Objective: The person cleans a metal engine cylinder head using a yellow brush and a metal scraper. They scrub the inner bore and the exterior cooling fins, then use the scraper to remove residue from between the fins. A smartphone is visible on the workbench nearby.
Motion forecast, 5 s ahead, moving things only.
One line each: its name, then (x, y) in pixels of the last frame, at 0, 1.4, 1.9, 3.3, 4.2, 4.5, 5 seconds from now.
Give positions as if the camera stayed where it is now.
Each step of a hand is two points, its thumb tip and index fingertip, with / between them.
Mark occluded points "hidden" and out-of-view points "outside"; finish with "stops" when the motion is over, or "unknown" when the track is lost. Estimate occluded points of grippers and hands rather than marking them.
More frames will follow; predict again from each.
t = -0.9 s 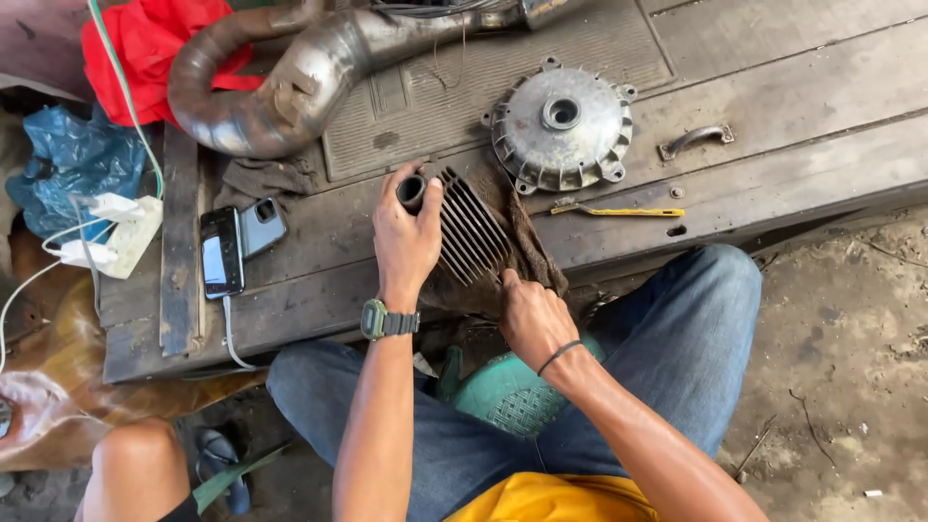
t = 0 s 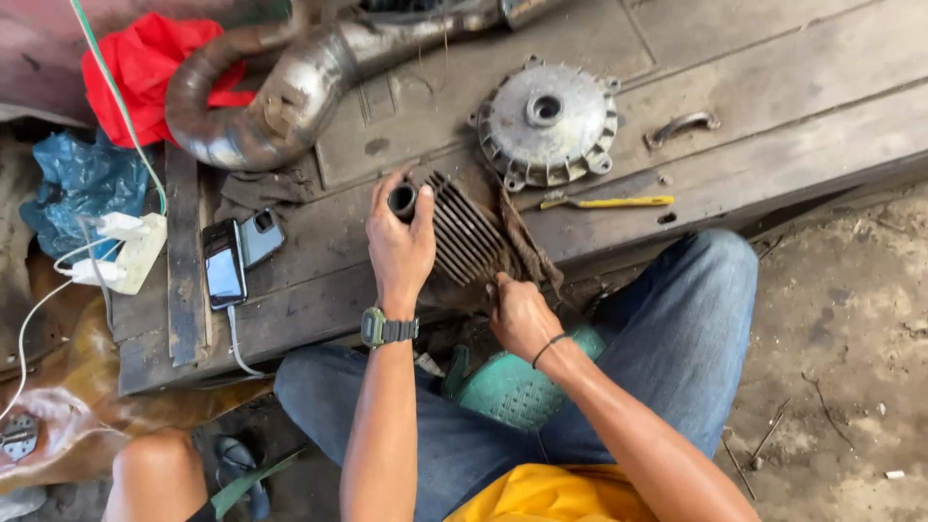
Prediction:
thin metal scraper: (492, 281) (493, 273) (496, 277) (499, 262) (500, 262) (504, 263) (506, 267)
left hand: (419, 187)/(407, 172) (416, 194)/(403, 176) (418, 192)/(405, 174) (414, 193)/(400, 172) (425, 203)/(407, 177) stops
right hand: (493, 298)/(497, 302) (500, 297)/(504, 298) (512, 304)/(505, 301) (514, 297)/(510, 284) (514, 299)/(515, 284) (517, 307)/(516, 286) (521, 309)/(522, 284)

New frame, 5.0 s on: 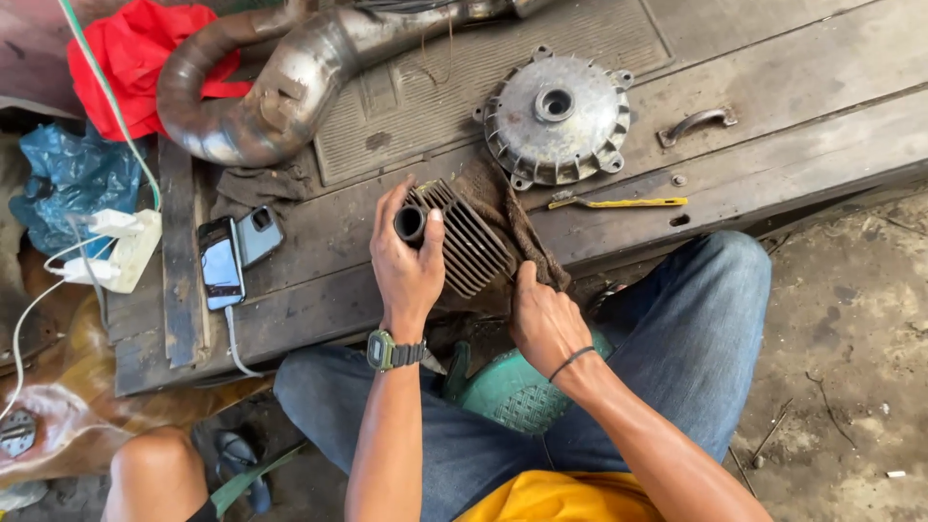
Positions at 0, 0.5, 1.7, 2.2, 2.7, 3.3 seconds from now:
thin metal scraper: (512, 270) (512, 274) (512, 268) (519, 286) (531, 271) (512, 281)
right hand: (527, 313)/(528, 288) (523, 310)/(527, 295) (530, 310)/(532, 273) (539, 323)/(540, 304) (547, 298)/(555, 299) (524, 312)/(528, 299)

